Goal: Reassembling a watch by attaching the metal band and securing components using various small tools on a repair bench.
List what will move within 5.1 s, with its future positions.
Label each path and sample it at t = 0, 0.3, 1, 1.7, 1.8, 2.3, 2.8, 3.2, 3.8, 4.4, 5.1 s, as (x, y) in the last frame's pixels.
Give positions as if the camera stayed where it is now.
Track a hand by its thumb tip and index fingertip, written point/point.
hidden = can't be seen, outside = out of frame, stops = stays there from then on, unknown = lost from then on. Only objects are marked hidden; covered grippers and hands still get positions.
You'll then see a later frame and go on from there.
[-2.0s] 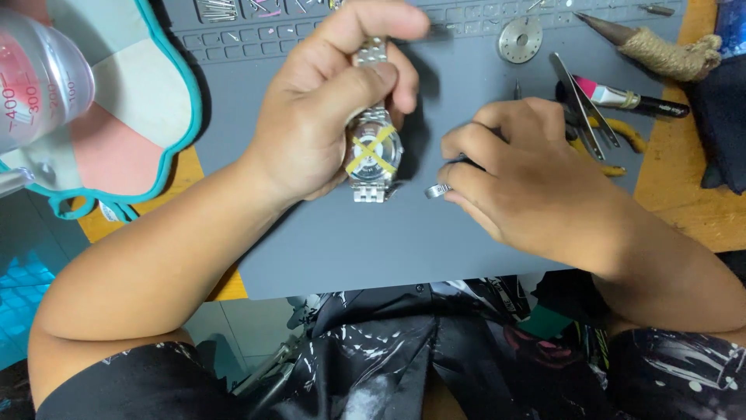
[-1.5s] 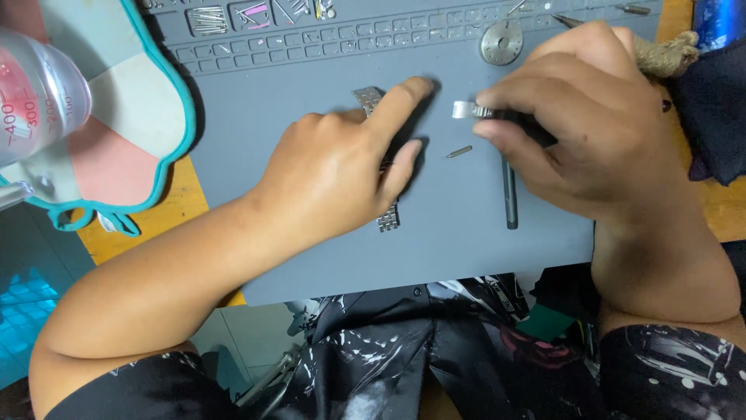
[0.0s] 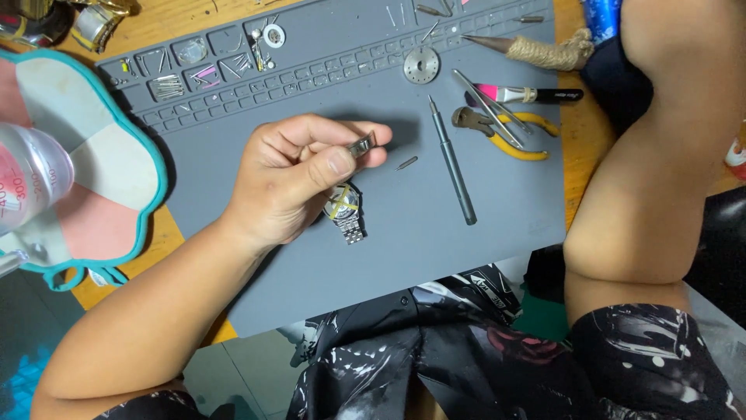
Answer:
small metal watch clasp: (362, 146) (365, 139) (349, 139) (339, 153) (343, 152) (348, 154) (361, 157) (369, 166) (370, 167) (373, 177) (384, 182)
dark grey precision screwdriver: (452, 161) (452, 161) (467, 170) (493, 210) (486, 218) (458, 207) (473, 205) (487, 207) (467, 208) (474, 212) (488, 165)
left hand: (347, 162)/(358, 147) (349, 152)/(356, 152) (320, 123)/(363, 130) (318, 128)/(327, 150) (321, 128)/(332, 150) (327, 135)/(331, 159) (338, 147)/(380, 134) (348, 161)/(391, 155) (345, 152)/(393, 152) (349, 155)/(396, 156) (381, 182)/(407, 174)

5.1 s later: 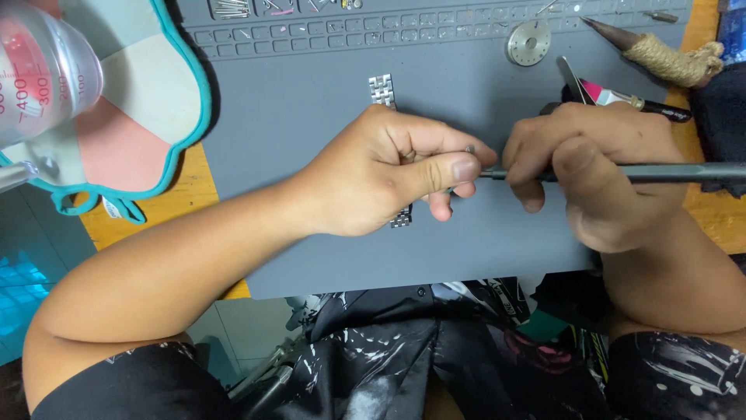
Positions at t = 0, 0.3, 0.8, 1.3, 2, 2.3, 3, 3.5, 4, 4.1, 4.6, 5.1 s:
small metal watch clasp: (466, 166) (468, 188) (452, 223) (469, 171) (470, 166) (469, 157) (467, 157) (442, 129) (462, 133) (463, 134) (455, 123) (471, 103)
dark grey precision screwdriver: (624, 174) (625, 174) (617, 151) (629, 165) (622, 202) (618, 211) (598, 202) (543, 184) (549, 185) (545, 188) (577, 161) (549, 140)
left hand: (468, 166)/(492, 161) (474, 194)/(489, 196) (484, 214)/(476, 223) (477, 155)/(500, 158) (472, 159)/(482, 172) (472, 151)/(492, 160) (465, 160)/(476, 149) (448, 135)/(460, 105) (456, 138)/(468, 113) (457, 140)/(469, 114) (445, 122)/(460, 104) (454, 106)/(464, 80)
right hand: (564, 149)/(525, 178) (547, 154)/(549, 186) (514, 157)/(531, 193) (581, 145)/(560, 164) (587, 185)/(555, 169) (575, 191)/(541, 188) (494, 165)/(505, 180) (471, 147)/(489, 147) (473, 146)/(490, 141) (470, 144)/(489, 140) (493, 125)/(506, 136) (492, 127)/(512, 100)

